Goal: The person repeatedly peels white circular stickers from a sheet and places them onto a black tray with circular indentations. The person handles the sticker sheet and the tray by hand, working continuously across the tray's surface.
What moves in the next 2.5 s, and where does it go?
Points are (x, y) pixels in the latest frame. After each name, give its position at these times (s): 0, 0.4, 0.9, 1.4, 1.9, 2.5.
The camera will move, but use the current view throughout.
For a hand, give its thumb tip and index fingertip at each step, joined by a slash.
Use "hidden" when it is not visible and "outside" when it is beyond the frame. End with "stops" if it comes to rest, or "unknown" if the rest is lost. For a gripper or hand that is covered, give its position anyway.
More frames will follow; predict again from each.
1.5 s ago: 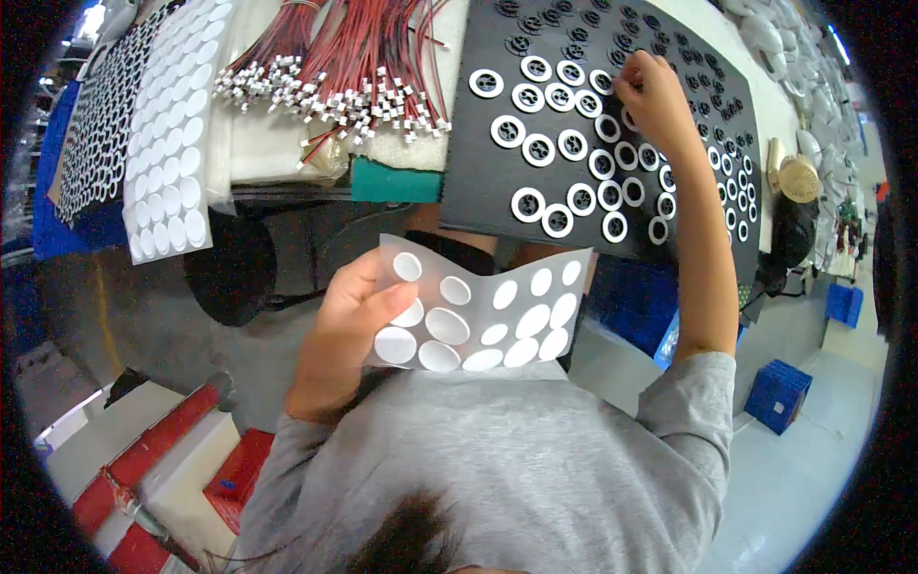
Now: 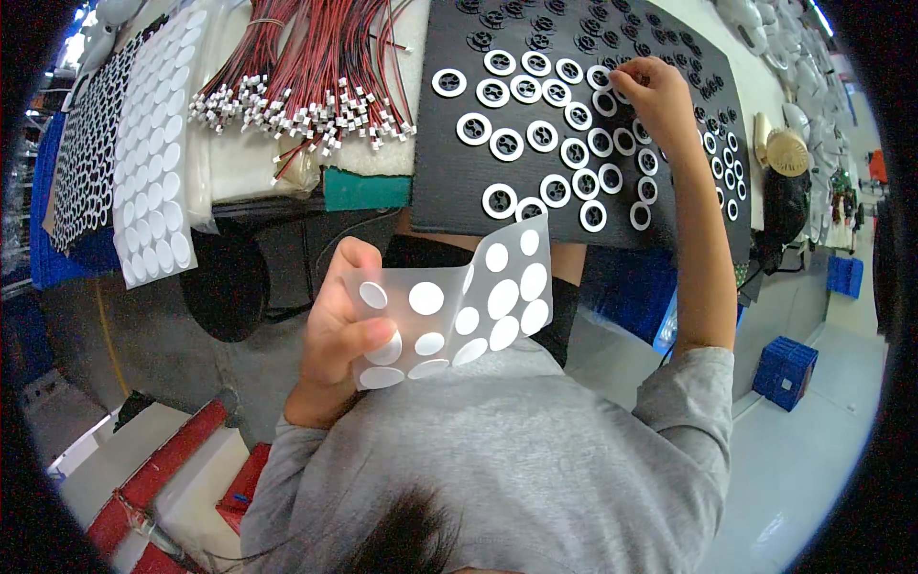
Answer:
translucent sheet of white stickers: (453, 319) (462, 317) (455, 277) (452, 313) (476, 329) (502, 305)
white ring sticker: (384, 346) (390, 347) (407, 353) (435, 335) (574, 175) (643, 87)
left hand: (390, 323)/(372, 272) (394, 327)/(377, 271) (410, 316)/(397, 282) (442, 413)/(441, 332) (467, 371)/(466, 343) (448, 327)/(454, 310)
right hand: (614, 73)/(619, 74) (615, 74)/(625, 77) (453, 366)/(464, 340) (464, 363)/(485, 343) (504, 361)/(521, 339) (649, 83)/(658, 96)

